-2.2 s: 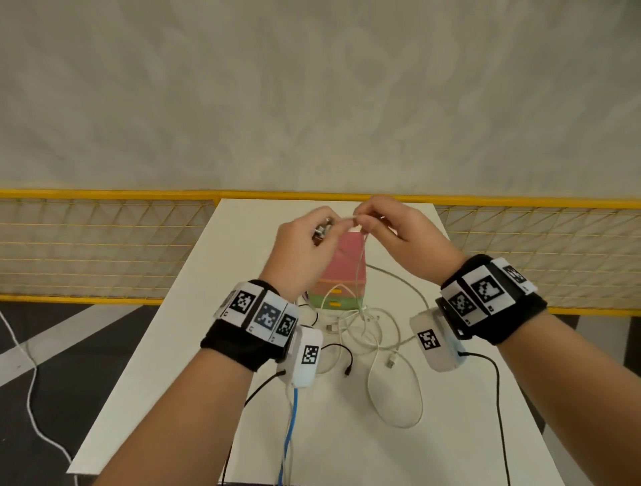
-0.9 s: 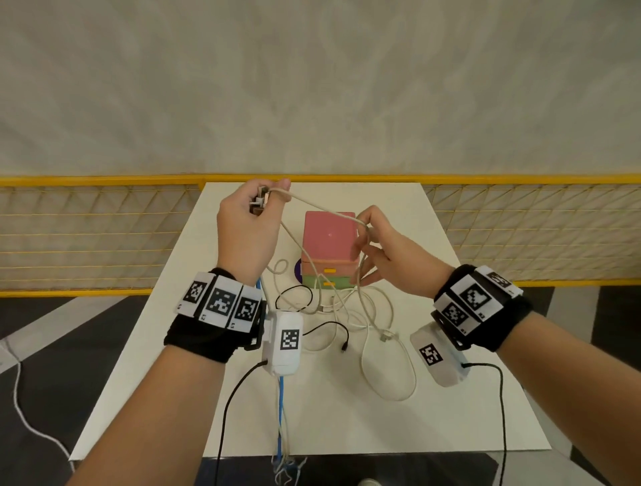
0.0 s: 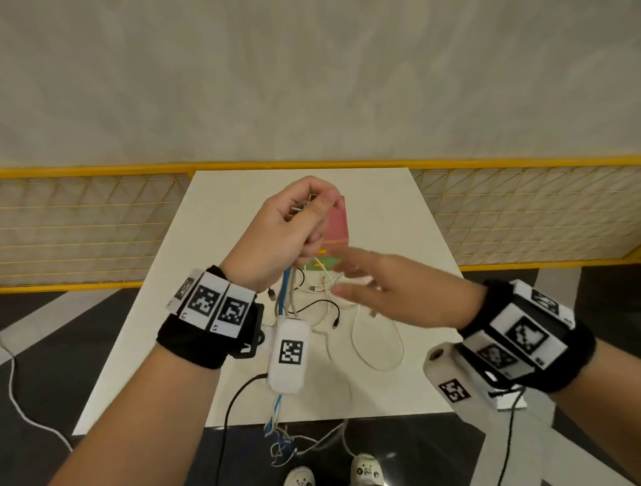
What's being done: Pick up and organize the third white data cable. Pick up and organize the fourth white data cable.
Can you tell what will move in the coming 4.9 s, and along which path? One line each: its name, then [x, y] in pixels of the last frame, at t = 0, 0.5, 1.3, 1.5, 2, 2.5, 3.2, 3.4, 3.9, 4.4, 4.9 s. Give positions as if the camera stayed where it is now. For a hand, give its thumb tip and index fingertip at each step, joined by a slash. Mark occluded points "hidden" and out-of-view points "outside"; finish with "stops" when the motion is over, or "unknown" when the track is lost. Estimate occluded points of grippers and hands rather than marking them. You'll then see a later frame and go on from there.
bundle of blue and white cables: [285, 296] [307, 282] [275, 300] [283, 302] [294, 304] [323, 332] [290, 241] [273, 245] [293, 339] [294, 342] [275, 340]
white data cable: [334, 361] [336, 388] [342, 357] [349, 355] [355, 352] hidden hidden hidden hidden hidden hidden
white data cable: [381, 369] [381, 369] [381, 369] [381, 369] [360, 317] [381, 235] [340, 190] [347, 156] [340, 139] [331, 160] [315, 149]
left hand: [329, 193]/[338, 209] [270, 131]/[285, 165] [265, 186]/[268, 220] [277, 191]/[283, 225] [289, 192]/[294, 224] [347, 192]/[350, 207] [251, 126]/[272, 156] [269, 133]/[277, 159] [303, 165]/[311, 178] [330, 181]/[328, 170] [263, 157]/[260, 163]
right hand: [331, 290]/[317, 255] [307, 307]/[306, 315] [371, 308]/[358, 315] [396, 292]/[377, 297] [391, 280]/[378, 280] [349, 217]/[345, 227] [351, 230]/[356, 247] [354, 180]/[355, 198] [351, 168]/[350, 176] [335, 180]/[330, 182] [370, 175]/[366, 186]

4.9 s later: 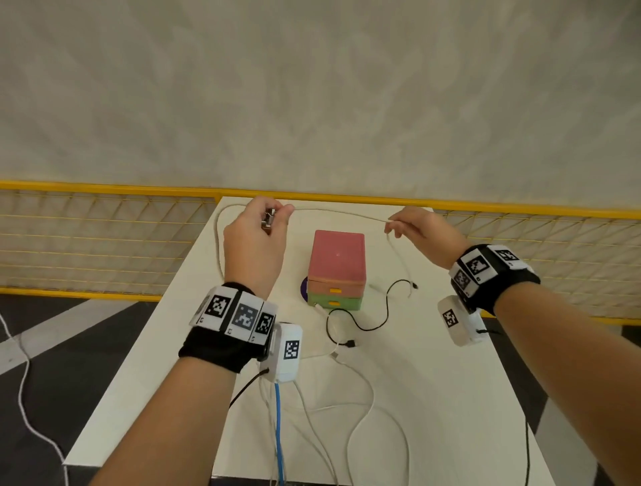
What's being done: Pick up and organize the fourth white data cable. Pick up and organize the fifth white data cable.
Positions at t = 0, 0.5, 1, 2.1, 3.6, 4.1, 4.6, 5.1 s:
bundle of blue and white cables: [277, 396] [285, 400] [268, 421] [268, 376] [303, 355] [297, 433] [302, 434] [290, 422]
white data cable: [335, 210] [346, 206] [345, 250] hidden hidden hidden hidden hidden
white data cable: [372, 401] [372, 401] [372, 401] [372, 401] [331, 303] [372, 292] [367, 274] [339, 260]
left hand: [284, 202]/[281, 206] [318, 196]/[319, 208] [260, 195]/[269, 206] [299, 259]/[299, 279] [329, 248]/[331, 260] [373, 280]/[371, 273] [365, 252]/[363, 218] [313, 230]/[301, 241]
right hand: [392, 222]/[387, 233] [375, 213]/[374, 224] [357, 289]/[352, 294] [283, 405]/[280, 406] [334, 313]/[325, 329] [377, 291]/[377, 311] [374, 272]/[371, 292] [369, 275]/[362, 293]

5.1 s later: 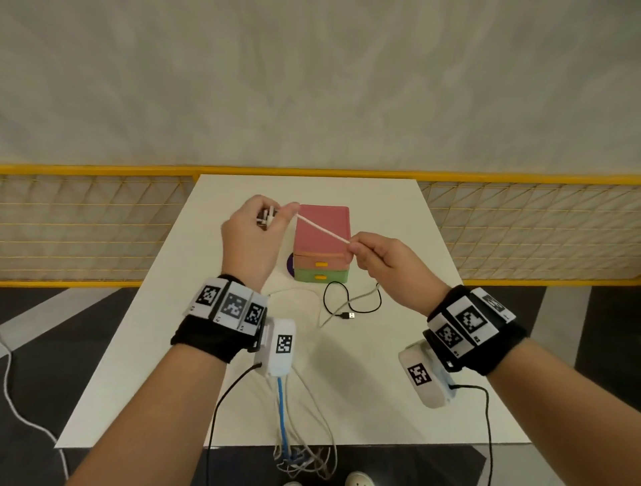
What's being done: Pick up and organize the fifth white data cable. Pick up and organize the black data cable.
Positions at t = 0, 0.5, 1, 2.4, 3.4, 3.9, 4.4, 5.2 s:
bundle of blue and white cables: [280, 389] [273, 385] [273, 382] [343, 350] [350, 332] [341, 329] [282, 304] [296, 314]
white data cable: [322, 228] [321, 217] [338, 221] hidden hidden hidden hidden hidden
short black data cable: [351, 304] [351, 304] [351, 304] [351, 304] [351, 304] [351, 304] [342, 281] [319, 301]
left hand: [294, 199]/[283, 212] [286, 184]/[284, 190] [305, 191]/[300, 203] [358, 220]/[382, 231] [366, 229]/[355, 192] [337, 198]/[333, 233] [303, 215]/[279, 232] [332, 232]/[338, 234]
right hand: [354, 243]/[347, 262] [353, 239]/[347, 257] [363, 259]/[359, 271] [309, 280]/[335, 296] [322, 286]/[341, 275] [312, 316]/[337, 301] [355, 302]/[343, 304] [339, 257]/[327, 245]

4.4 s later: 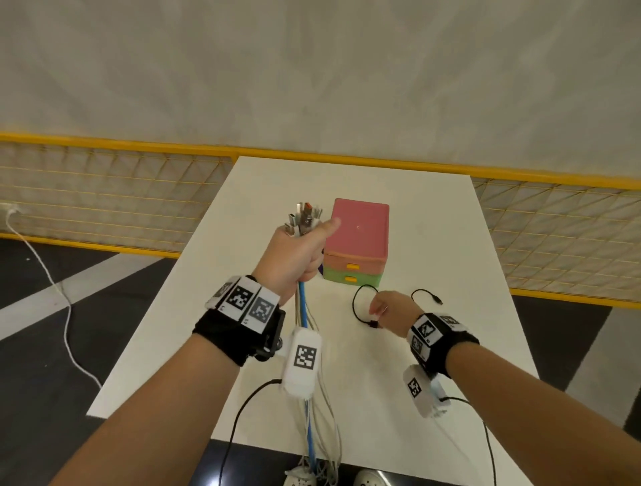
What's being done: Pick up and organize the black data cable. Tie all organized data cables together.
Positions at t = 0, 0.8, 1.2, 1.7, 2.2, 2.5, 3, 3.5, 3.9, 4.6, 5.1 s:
bundle of blue and white cables: [303, 321] [317, 334] [336, 341] [319, 317] [336, 324] [341, 348] [343, 268] [379, 238] [375, 214] [359, 190] [378, 161]
short black data cable: [373, 290] [344, 323] [357, 350] [348, 315] [325, 361] [308, 394] [338, 348] [365, 307] [312, 252] [361, 169] [321, 310]
left hand: [336, 221]/[307, 240] [367, 247]/[373, 247] [374, 235]/[364, 269] [315, 181]/[314, 226] [380, 215]/[374, 237] [314, 157]/[319, 194] [249, 197]/[248, 214] [374, 203]/[385, 222] [294, 171]/[306, 160] [320, 141]/[333, 128] [398, 168]/[374, 137]
right hand: [385, 313]/[371, 314] [372, 273]/[360, 258] [355, 287]/[356, 306] [356, 340]/[363, 361] [319, 283]/[311, 265] [318, 277]/[318, 292] [365, 290]/[363, 303] [358, 238]/[361, 243] [395, 216]/[406, 245] [366, 201]/[391, 219] [370, 178]/[359, 167]

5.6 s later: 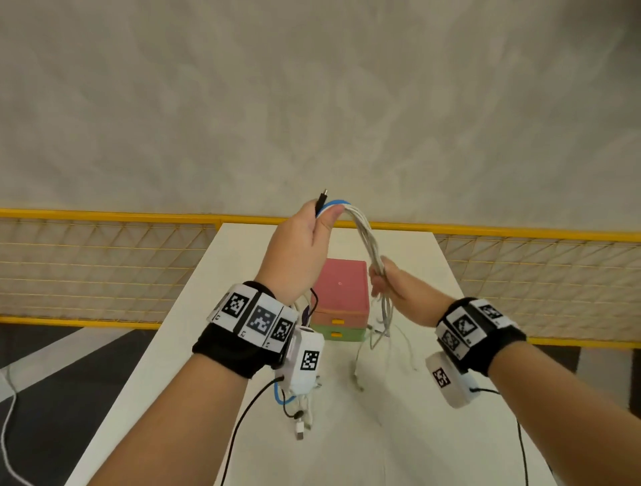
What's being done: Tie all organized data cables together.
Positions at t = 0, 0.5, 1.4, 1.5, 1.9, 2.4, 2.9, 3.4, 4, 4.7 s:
bundle of blue and white cables: [351, 210] [352, 196] [374, 335] [375, 329] [377, 275] [424, 279] [367, 286] [373, 308] [384, 307] [400, 377]
short black data cable: [316, 298] [320, 290] hidden hidden hidden hidden [362, 295] [372, 330] [390, 387] [369, 397]
left hand: [337, 202]/[336, 225] [325, 194]/[320, 224] [357, 291]/[365, 289] [361, 289]/[365, 278] [368, 293]/[366, 300] [365, 290]/[365, 289] [344, 289]/[342, 289] [366, 311]/[347, 316] [391, 283]/[387, 267] [410, 278]/[401, 283]
right hand: [376, 277]/[376, 284] [401, 288]/[398, 295] [358, 306]/[336, 257] [359, 292]/[339, 251] [399, 270]/[374, 256] [370, 304]/[357, 275] [380, 311]/[373, 261] [381, 316]/[374, 302] [363, 313]/[360, 330] [362, 310]/[360, 312]

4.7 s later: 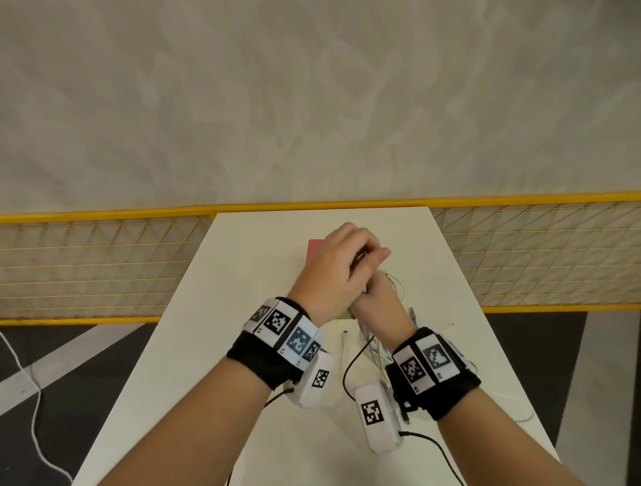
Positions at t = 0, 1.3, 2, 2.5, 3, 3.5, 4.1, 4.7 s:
bundle of blue and white cables: [381, 346] [379, 309] [345, 245] [339, 249] [331, 256] [330, 283] [334, 262] [334, 257]
short black data cable: [351, 366] [404, 338] hidden hidden hidden hidden hidden hidden
left hand: [384, 248]/[378, 255] [376, 300]/[367, 269] [370, 244]/[352, 261] [360, 229]/[373, 253] [325, 218]/[335, 251] [334, 227]/[327, 247] [338, 251]/[332, 275] [357, 233]/[352, 252]
right hand: [344, 284]/[340, 286] [360, 282]/[367, 292] [346, 271]/[346, 284] [337, 285]/[332, 283] [330, 295]/[326, 269] [367, 279]/[360, 262] [361, 259]/[356, 262] [338, 267]/[333, 262]

